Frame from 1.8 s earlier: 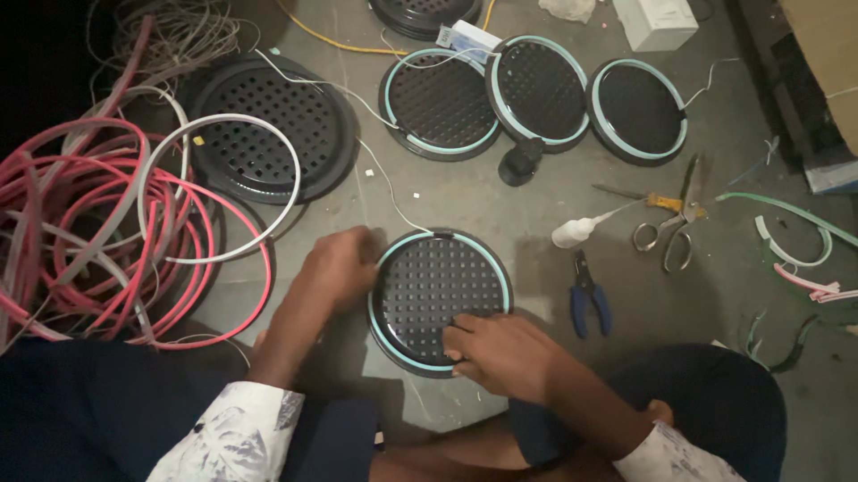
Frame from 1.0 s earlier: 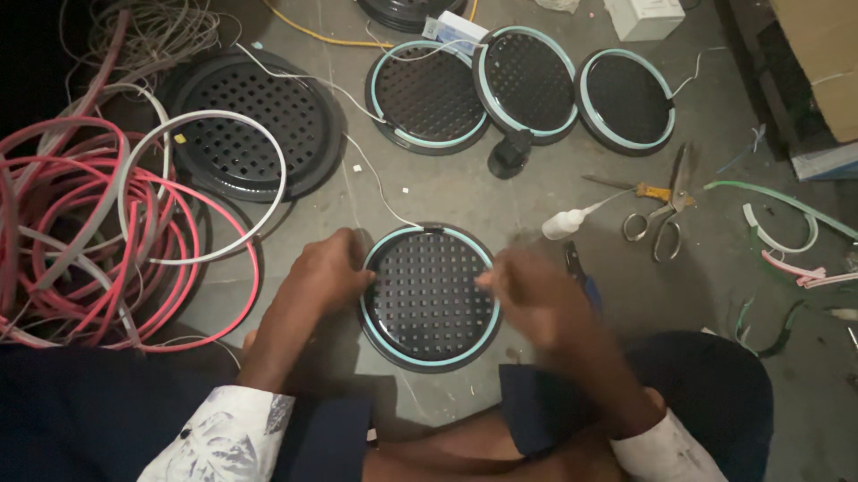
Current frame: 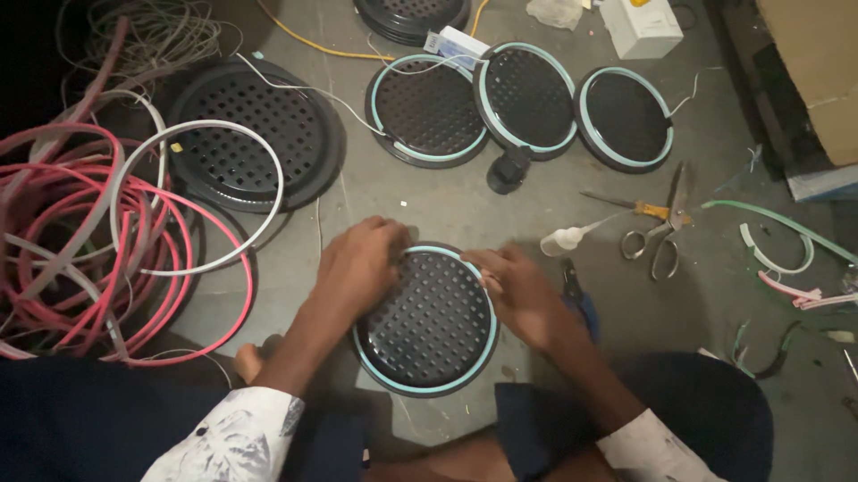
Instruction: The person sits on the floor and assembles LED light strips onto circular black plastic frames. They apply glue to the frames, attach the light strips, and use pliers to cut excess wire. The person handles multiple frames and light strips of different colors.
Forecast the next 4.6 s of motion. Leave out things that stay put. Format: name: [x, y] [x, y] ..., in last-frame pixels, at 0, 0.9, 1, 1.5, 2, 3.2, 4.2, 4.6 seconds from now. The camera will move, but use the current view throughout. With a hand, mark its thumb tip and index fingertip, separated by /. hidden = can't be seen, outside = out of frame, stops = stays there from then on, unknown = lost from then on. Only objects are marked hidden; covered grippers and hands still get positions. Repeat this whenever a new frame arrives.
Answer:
white glue bottle with long nozzle: [563, 240] [566, 240] [571, 234] [539, 270] [522, 271] [560, 259] [509, 266] [493, 266]
left hand: [393, 255]/[406, 240] [406, 268]/[421, 240] [405, 268]/[423, 240] [401, 262]/[420, 241] [401, 267]/[420, 242] [426, 314]/[402, 226] [383, 263]/[395, 238] [387, 261]/[394, 240]
right hand: [480, 285]/[465, 261] [556, 243]/[563, 230] [563, 235]/[566, 226] [539, 282]/[539, 251] [533, 285]/[527, 257] [548, 262]/[559, 241] [521, 278]/[518, 253] [512, 279]/[502, 247]

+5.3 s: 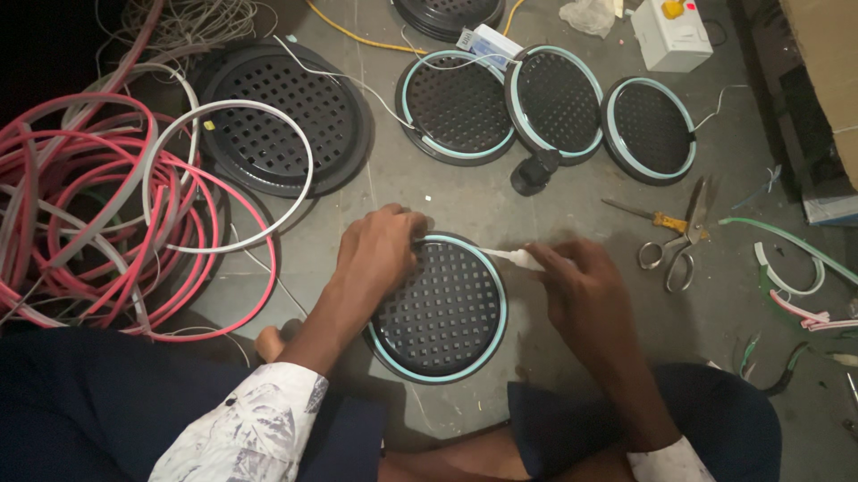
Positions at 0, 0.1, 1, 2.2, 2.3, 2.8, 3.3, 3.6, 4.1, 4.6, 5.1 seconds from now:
round black frame with light blue LED strip: [437, 307] [436, 307] [435, 296] [443, 313] [443, 312] [442, 313] [443, 312] [441, 312] [438, 299] [458, 310] [455, 312]
white glue bottle with long nozzle: [531, 260] [535, 259] [565, 253] [531, 264] [530, 263] [531, 262] [563, 259] [574, 249] [524, 259] [547, 242] [559, 260]
left hand: [404, 251]/[421, 231] [404, 253]/[420, 232] [442, 288]/[369, 252] [413, 250]/[424, 238] [412, 249]/[425, 237] [413, 250]/[424, 238] [417, 257]/[426, 236] [448, 325]/[427, 240] [449, 308]/[415, 232] [424, 247]/[416, 231] [425, 251]/[442, 236]
right hand: [544, 277]/[533, 244] [547, 276]/[539, 243] [561, 268]/[565, 239] [535, 279]/[530, 248] [536, 279]/[530, 248] [544, 276]/[531, 245] [566, 272]/[564, 237] [567, 259]/[572, 236] [527, 273]/[532, 252] [542, 252]/[549, 229] [557, 270]/[563, 244]

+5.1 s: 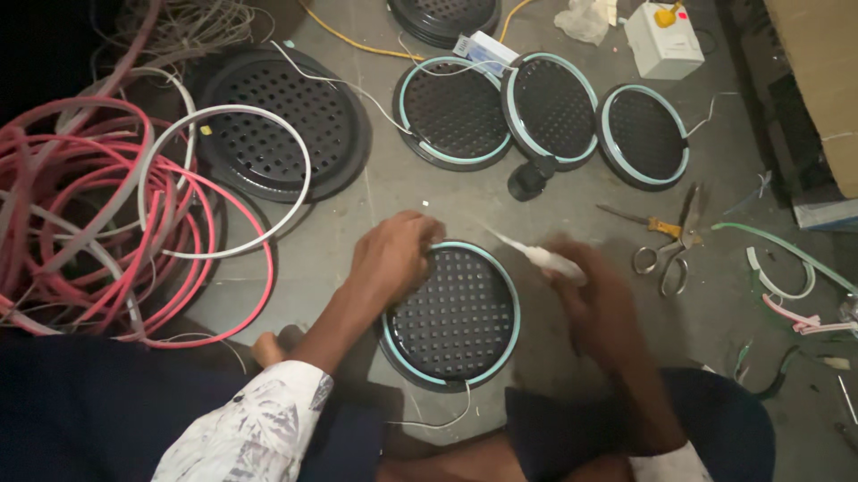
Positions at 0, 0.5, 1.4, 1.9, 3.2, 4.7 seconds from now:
white glue bottle with long nozzle: [552, 262] [554, 271] [540, 267] [544, 265] [585, 246] [585, 246]
left hand: [419, 254]/[436, 239] [419, 249]/[440, 241] [421, 252]/[442, 239] [419, 255]/[441, 241] [455, 313]/[447, 238] [418, 273]/[403, 230]
right hand: [550, 272]/[556, 246] [555, 284]/[559, 258] [545, 280]/[545, 255] [554, 281]/[551, 256] [589, 270]/[616, 273] [512, 296]/[514, 269]

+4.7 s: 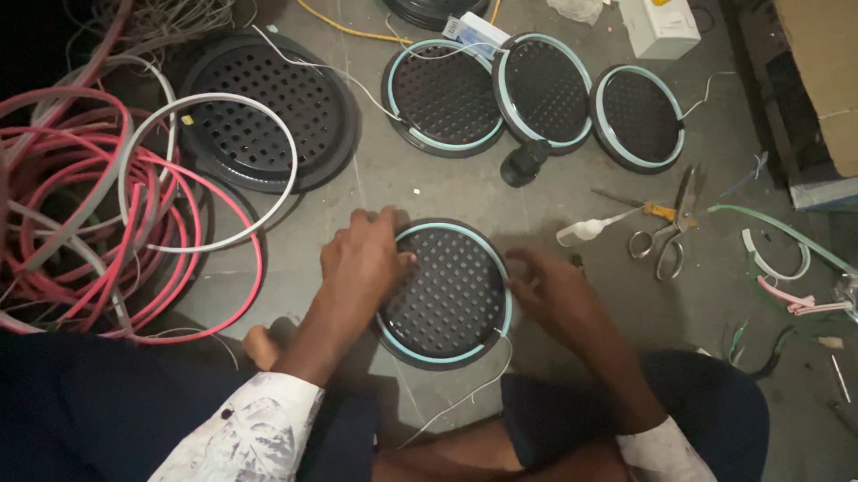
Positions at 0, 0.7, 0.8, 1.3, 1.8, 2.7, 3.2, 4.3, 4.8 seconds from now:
white glue bottle with long nozzle: [581, 233] [581, 233] [581, 233] [581, 233] [595, 230] [516, 245] [504, 246] [550, 245] [530, 241]
left hand: [413, 263]/[397, 220] [402, 244]/[408, 231] [403, 245]/[413, 233] [406, 247]/[415, 235] [404, 250]/[417, 234] [400, 246]/[413, 232] [398, 248]/[411, 235] [397, 250]/[412, 234] [422, 271]/[411, 234]
right hand: [509, 284]/[510, 258] [516, 281]/[506, 248] [516, 282]/[505, 249] [577, 249]/[612, 245] [588, 224]/[585, 214] [529, 262]/[517, 232] [521, 256]/[506, 232] [550, 260]/[547, 230] [523, 251]/[532, 232]

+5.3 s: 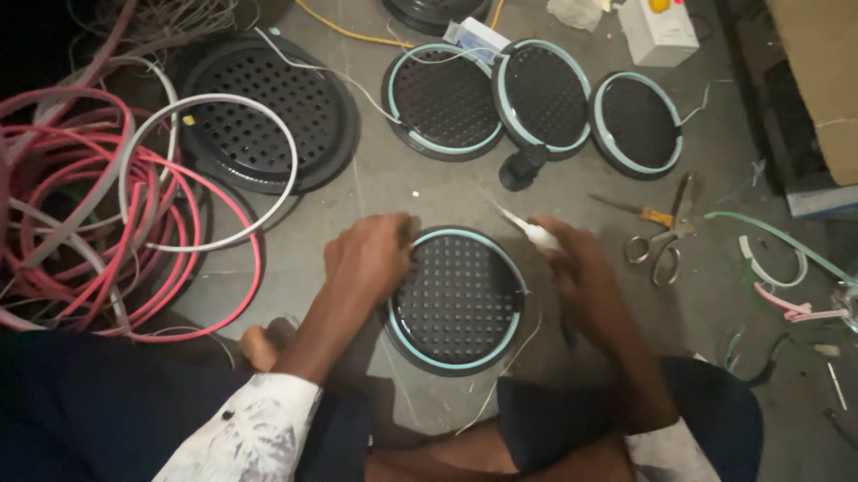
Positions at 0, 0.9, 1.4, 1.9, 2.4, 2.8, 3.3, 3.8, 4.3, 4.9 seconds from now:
white glue bottle with long nozzle: [543, 238] [522, 247] [513, 240] [522, 242] [525, 244] [515, 241] [527, 243] [532, 250] [544, 235] [534, 247]
left hand: [406, 244]/[407, 234] [404, 253]/[416, 235] [403, 249]/[416, 236] [403, 249]/[416, 234] [404, 248]/[415, 234] [403, 245]/[415, 235] [403, 249]/[415, 235] [430, 286]/[422, 234] [416, 248]/[405, 236] [409, 245]/[421, 236]
right hand: [548, 257]/[539, 221] [536, 260]/[522, 234] [537, 254]/[513, 228] [539, 252]/[525, 228] [537, 255]/[524, 233] [538, 251]/[515, 231] [541, 253]/[530, 229] [530, 260]/[535, 246] [543, 245]/[545, 221] [545, 261]/[542, 229]

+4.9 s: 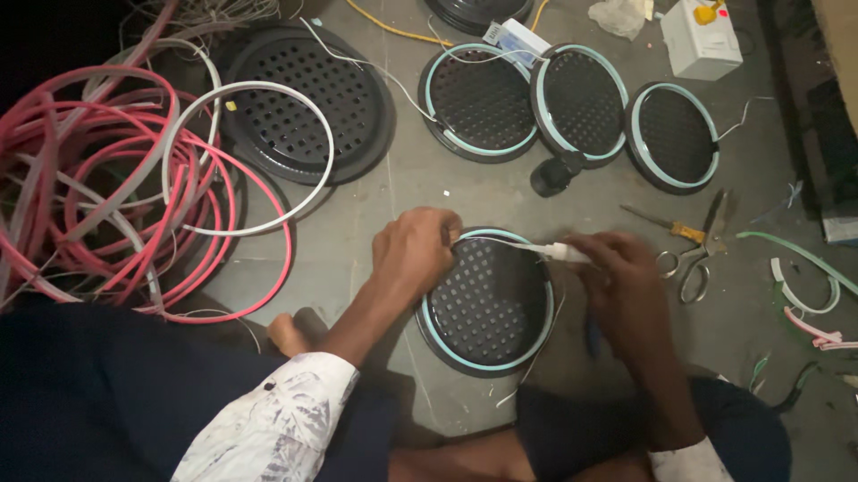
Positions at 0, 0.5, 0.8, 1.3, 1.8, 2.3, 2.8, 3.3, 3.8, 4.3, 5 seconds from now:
round black frame with light blue LED strip: [484, 300] [485, 300] [485, 301] [485, 302] [486, 300] [485, 300] [481, 300] [482, 322] stops
white glue bottle with long nozzle: [568, 253] [561, 244] [559, 247] [558, 247] [597, 241] stops
blue-handled pliers: [593, 332] [593, 332] [593, 332] [593, 332] [593, 332] [593, 332] [593, 332] [595, 315] [596, 306] [596, 305] [606, 293]
left hand: [440, 243]/[453, 235] [441, 243]/[455, 235] [443, 245]/[458, 232] [444, 247]/[459, 233] [462, 258]/[460, 231] [467, 277]/[462, 226] [464, 277]/[458, 226] [454, 288]/[443, 264] [477, 249]/[486, 245] [478, 244]/[493, 247] [481, 244]/[495, 249]
right hand: [576, 268]/[575, 236] [576, 258]/[568, 232] [579, 258]/[564, 232] [580, 260]/[565, 233] [587, 249]/[599, 229] [588, 251]/[606, 237] [539, 288]/[553, 284] [545, 282]/[546, 262] [579, 327]/[615, 312] [587, 316]/[604, 305] [592, 302]/[613, 290]

